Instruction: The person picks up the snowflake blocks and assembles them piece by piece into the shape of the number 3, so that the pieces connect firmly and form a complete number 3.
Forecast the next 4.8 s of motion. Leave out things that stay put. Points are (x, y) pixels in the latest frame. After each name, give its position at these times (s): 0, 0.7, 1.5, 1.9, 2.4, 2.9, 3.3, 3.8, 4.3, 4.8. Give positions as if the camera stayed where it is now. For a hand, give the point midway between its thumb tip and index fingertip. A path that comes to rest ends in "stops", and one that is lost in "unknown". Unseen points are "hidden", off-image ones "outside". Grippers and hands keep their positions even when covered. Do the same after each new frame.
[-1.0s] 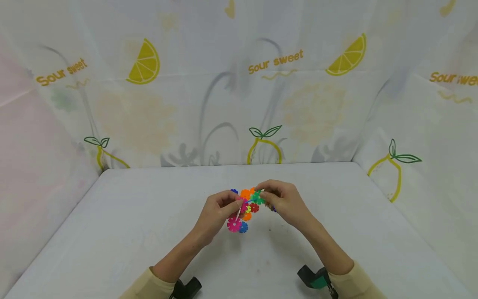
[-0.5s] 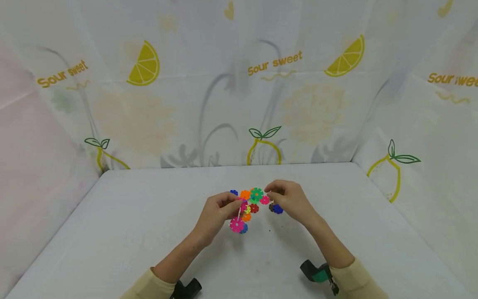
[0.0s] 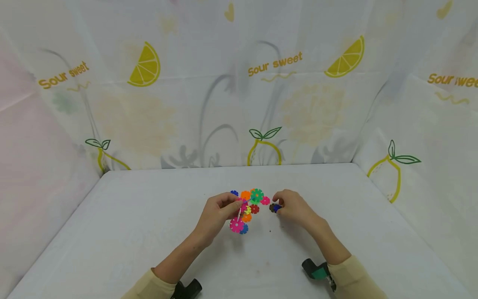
multicolored snowflake block chain: (243, 208) (244, 208) (242, 207) (242, 206) (243, 207) (243, 207) (243, 209) (243, 209) (238, 220) (236, 222)
dark blue snowflake block: (278, 208) (280, 211) (270, 201) (266, 200) (267, 198) (266, 198) (263, 198) (263, 195) (255, 201) (253, 202)
right hand: (272, 209) (276, 211) (266, 202) (263, 203) (264, 202) (260, 203) (257, 203) (258, 201) (251, 204) (259, 203)

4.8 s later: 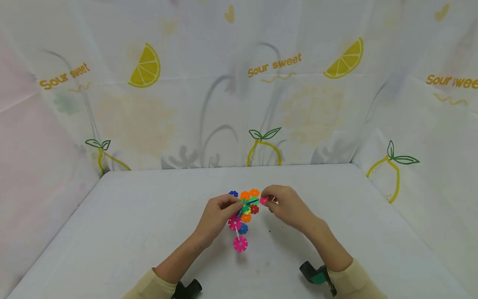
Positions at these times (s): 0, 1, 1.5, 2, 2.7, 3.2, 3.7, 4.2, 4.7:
brown snowflake block: hidden (272, 210) (273, 213) (266, 201) (263, 198) (261, 198) (259, 198) stops
right hand: (259, 203) (269, 213) (270, 210) (264, 199) (259, 197) (257, 197) stops

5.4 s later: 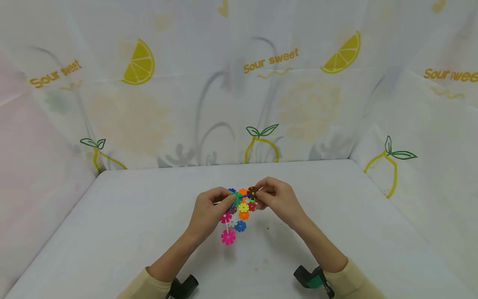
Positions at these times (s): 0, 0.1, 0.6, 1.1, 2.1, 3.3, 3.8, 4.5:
multicolored snowflake block chain: (227, 216) (227, 216) (224, 213) (225, 214) (227, 215) (222, 206) (225, 210) (229, 216)
dark blue snowflake block: (244, 196) (243, 195) (242, 192) (243, 194) (245, 196) (237, 186) (240, 189) (237, 201)
brown snowflake block: (252, 193) (252, 192) (250, 190) (252, 191) (254, 194) (246, 182) (248, 185) (243, 194)
orange snowflake block: (243, 215) (243, 215) (243, 215) (242, 220) (249, 229) (260, 189) (258, 187) (251, 192)
left hand: (231, 198) (230, 197) (227, 195) (229, 196) (231, 199) (223, 189) (226, 193) (233, 197)
right hand: (251, 193) (251, 194) (243, 217) (235, 231) (244, 232) (257, 190) (253, 189) (248, 194)

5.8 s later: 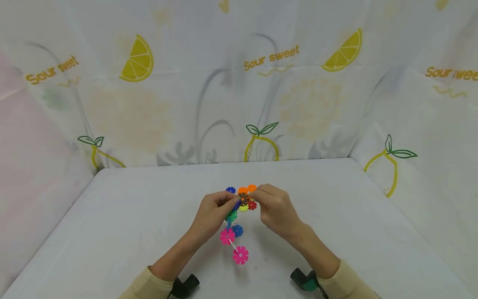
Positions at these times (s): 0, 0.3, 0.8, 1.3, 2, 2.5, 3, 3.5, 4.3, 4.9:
dark blue snowflake block: (237, 206) (237, 206) (235, 203) (232, 207) (229, 205) (230, 207) (230, 206) (230, 206) (227, 204) (227, 203)
brown snowflake block: (243, 199) (243, 198) (242, 196) (239, 199) (236, 197) (238, 198) (237, 198) (237, 198) (234, 195) (233, 195)
orange snowflake block: (250, 196) (249, 196) (249, 193) (247, 196) (243, 194) (245, 195) (245, 195) (245, 195) (242, 194) (241, 193)
light blue snowflake block: (238, 231) (238, 231) (238, 231) (238, 231) (238, 231) (237, 232) (237, 234) (241, 241) (246, 220) (254, 201)
left hand: (235, 202) (235, 203) (234, 199) (231, 198) (229, 196) (231, 198) (229, 197) (230, 197) (227, 195) (226, 194)
right hand: (248, 199) (249, 200) (245, 197) (244, 198) (235, 230) (230, 239) (231, 241) (237, 245) (242, 221) (250, 202)

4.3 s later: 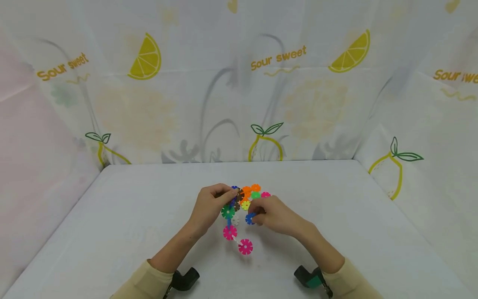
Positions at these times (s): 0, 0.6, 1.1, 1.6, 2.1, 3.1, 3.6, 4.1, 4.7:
light blue snowflake block: (251, 218) (259, 200) (262, 191) (262, 190) (262, 191) (260, 193) stops
right hand: (246, 220) (255, 201) (258, 191) (257, 189) (257, 190) (255, 191) stops

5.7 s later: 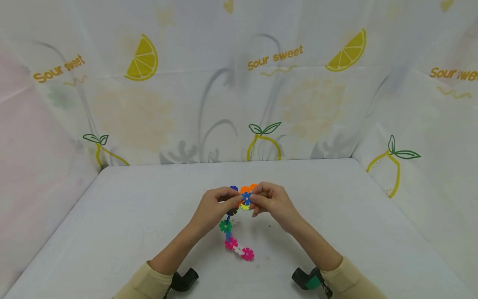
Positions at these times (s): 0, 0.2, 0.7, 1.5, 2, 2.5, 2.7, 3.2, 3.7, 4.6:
white snowflake block: (235, 221) (235, 221) (235, 221) (235, 223) (244, 228) (251, 232) (254, 231) (256, 213) (254, 201) (250, 194)
right hand: (246, 198) (244, 199) (236, 218) (235, 233) (241, 231) (248, 232) (248, 229) (250, 213) (250, 200) (245, 197)

